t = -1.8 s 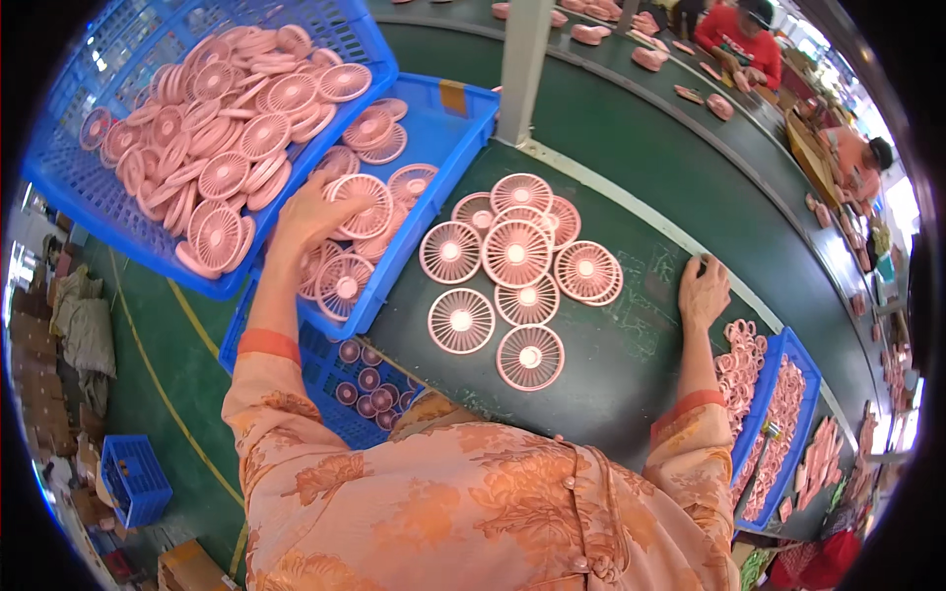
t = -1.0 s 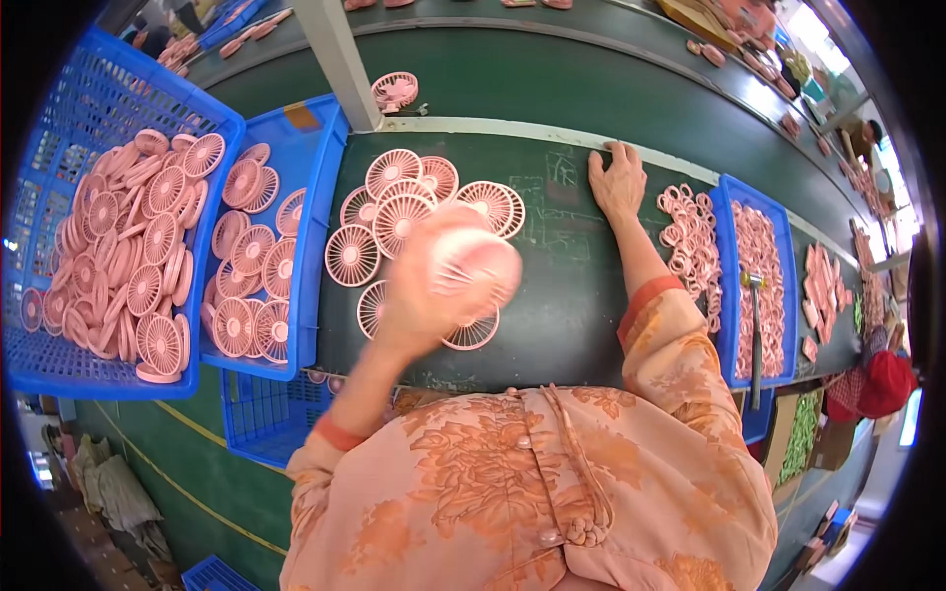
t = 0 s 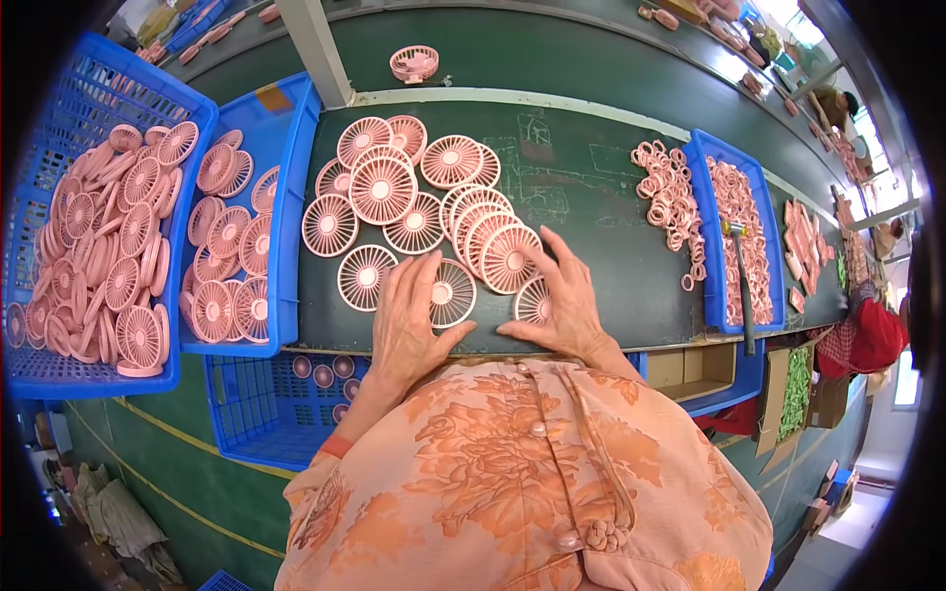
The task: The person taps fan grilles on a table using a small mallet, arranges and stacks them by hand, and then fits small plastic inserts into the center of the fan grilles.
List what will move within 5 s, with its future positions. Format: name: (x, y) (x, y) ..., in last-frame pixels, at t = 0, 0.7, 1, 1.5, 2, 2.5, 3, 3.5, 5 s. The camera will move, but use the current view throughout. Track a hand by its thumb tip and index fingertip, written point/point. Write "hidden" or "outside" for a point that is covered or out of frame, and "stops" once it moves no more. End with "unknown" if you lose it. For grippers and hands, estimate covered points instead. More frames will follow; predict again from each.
stack of pink fan grilles: (489, 236) (439, 212) (412, 204) stops
round pink fan grille: (445, 293) (386, 259) (364, 252) (452, 282) (462, 281) (516, 253) (524, 262) (532, 266) (534, 267)
small pink plastic ring: hidden hidden hidden hidden hidden hidden (670, 227) hidden (592, 249)
left hand: (467, 326)/(444, 258) (417, 279)/(374, 225) (398, 265)/(349, 220) (470, 314)/(472, 264) (483, 311)/(467, 242) (518, 246)/(523, 223) (525, 261)/(535, 237) (536, 266)/(543, 249) (538, 273)/(545, 246)
right hand: (510, 319)/(529, 245) (441, 252)/(469, 190) (417, 241)/(439, 177) (532, 263)/(550, 232) (651, 238)/(670, 227) (657, 218)/(674, 217) (661, 224)/(670, 224) (662, 224)/(672, 218) (598, 248)/(602, 242)

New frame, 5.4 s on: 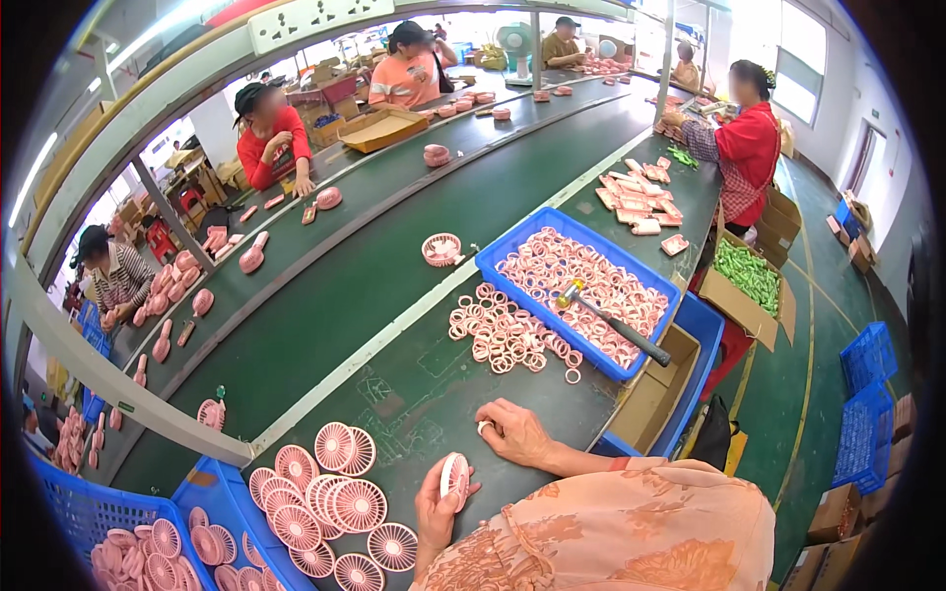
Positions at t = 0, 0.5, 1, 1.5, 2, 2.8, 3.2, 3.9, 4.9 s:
small pink plastic ring: (483, 427) (487, 425) (487, 420) (661, 412) hidden (736, 372) (740, 284) (812, 420) outside
right hand: (484, 426)/(482, 420) (485, 425)/(483, 420) (487, 418)/(487, 416) (647, 421)/(709, 222) unknown

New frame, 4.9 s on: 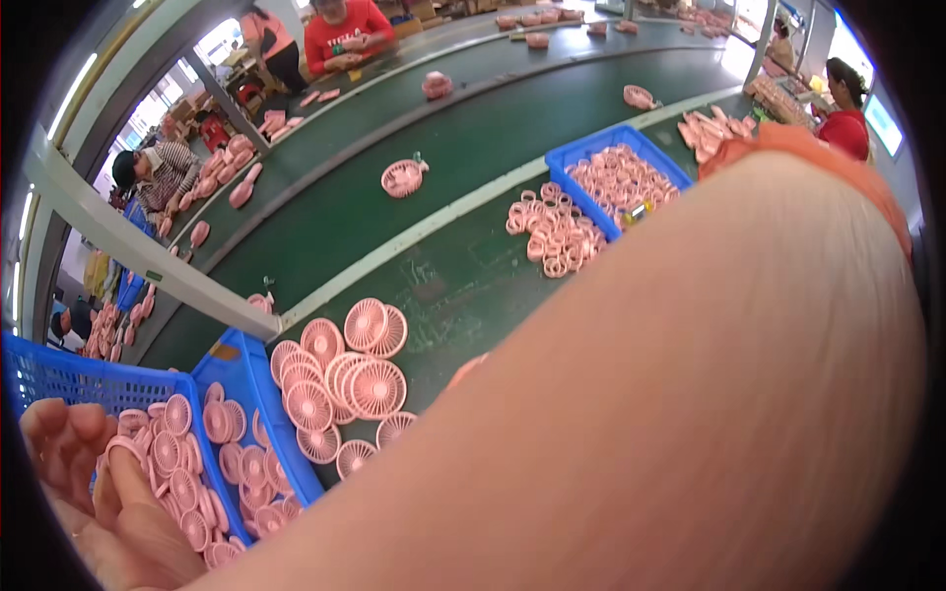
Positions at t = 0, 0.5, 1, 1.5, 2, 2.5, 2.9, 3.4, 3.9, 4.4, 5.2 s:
small pink plastic ring: (124, 455) hidden hidden hidden hidden hidden hidden hidden hidden (469, 411) (518, 346)
right hand: (309, 440)/(313, 420) (322, 441)/(320, 423) (316, 413)/(313, 396) (284, 417)/(278, 400) (312, 428)/(303, 413) (289, 502)/(278, 489) (372, 455)/(361, 438) (545, 372)/(533, 352) (509, 378)/(493, 360) (458, 417)/(446, 404) (512, 339)/(511, 338)

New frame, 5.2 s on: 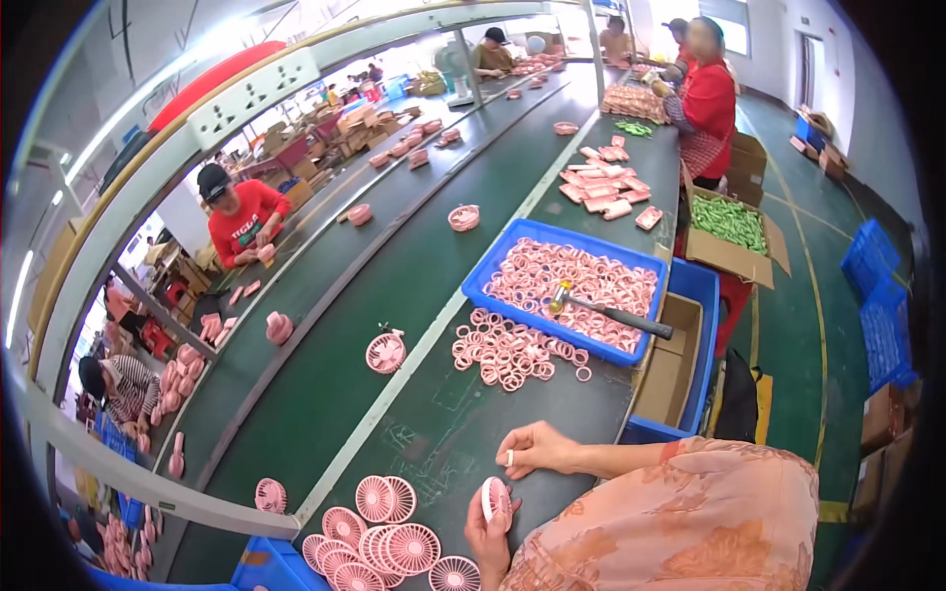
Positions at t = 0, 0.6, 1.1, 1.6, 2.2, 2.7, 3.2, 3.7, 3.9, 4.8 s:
round pink fan grille: (495, 502) (491, 503) (490, 505) (492, 502) (493, 502) (493, 498) (495, 501) (465, 503) (483, 502) (463, 507)
small pink plastic ring: (508, 458) (536, 463) (535, 464) (536, 462) (537, 460) (538, 455) (545, 459) (519, 449) (512, 471) (461, 511)
left hand: (498, 509)/(489, 483) (484, 503)/(479, 485) (478, 509)/(482, 485) (485, 509)/(479, 485) (488, 501)/(482, 481) (491, 496)/(485, 477) (489, 498)/(485, 479) (426, 516)/(458, 479) (443, 515)/(471, 487) (460, 518)/(461, 506)
right hand: (500, 455)/(499, 454) (531, 464)/(522, 462) (528, 466)/(524, 465) unknown

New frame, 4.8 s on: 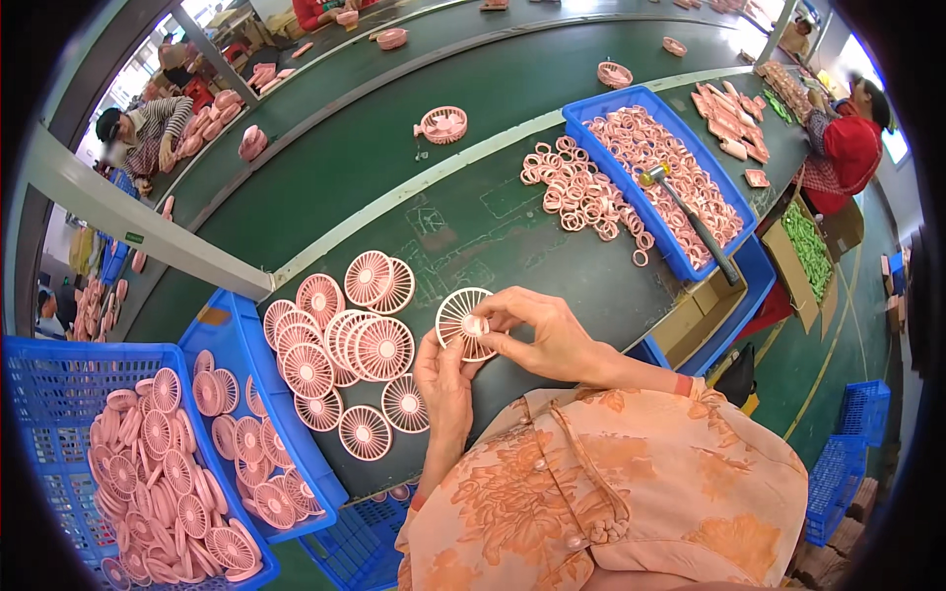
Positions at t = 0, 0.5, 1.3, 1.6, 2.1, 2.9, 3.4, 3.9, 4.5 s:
round pink fan grille: (470, 324) (480, 329) (515, 355) (518, 344) (529, 321) (479, 192) stops
round pink fan grille: (370, 276) (370, 276) (370, 276) (370, 276) (370, 276) (370, 276) (374, 277) (420, 290) (485, 322)
small pink plastic ring: (475, 325) (483, 329) (509, 340) (518, 344) (529, 321) (479, 192) stops
small pink plastic ring: hidden hidden hidden hidden hidden (625, 279) (556, 313) (523, 303) (487, 324)
left hand: (453, 337)/(459, 324) (462, 341)/(469, 328) (472, 346)/(479, 336) (489, 343)/(486, 325) (510, 329)/(504, 317) (510, 224)/(493, 192) (385, 275)/(342, 261) (425, 293)/(406, 281) (464, 327)/(474, 318)
right hand: (486, 336)/(478, 313) (486, 337)/(484, 324) (495, 369)/(496, 360) (498, 348)/(486, 324) (532, 320)/(534, 305) (625, 278)/(628, 281) (554, 306)/(550, 303) (532, 304)/(519, 294) (495, 334)/(489, 314)

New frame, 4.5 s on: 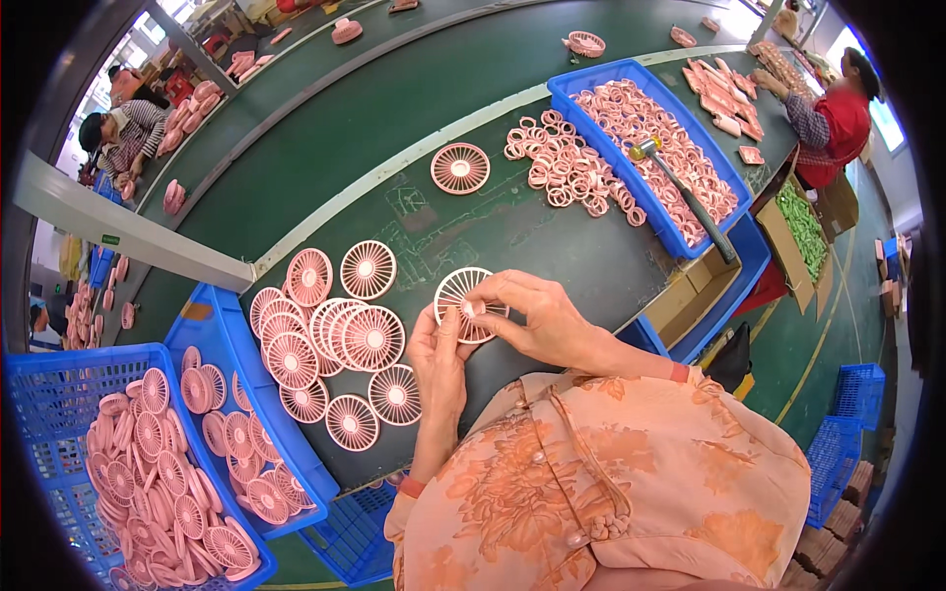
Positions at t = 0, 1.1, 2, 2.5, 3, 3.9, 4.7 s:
round pink fan grille: (470, 304) (494, 324) (493, 318) (485, 326) (480, 335) (488, 338) (432, 223)
small pink plastic ring: (471, 306) (492, 324) (488, 317) (481, 326) (477, 334) (486, 339) hidden
left hand: (449, 309)/(459, 300) (479, 326)/(473, 320) (480, 324)/(470, 316) (481, 331)/(472, 325) (479, 342)/(467, 334) (489, 342)/(477, 331) (433, 235)/(423, 223)
right hand: (480, 317)/(474, 296) (487, 320)/(474, 301) (490, 301)/(484, 270) unknown

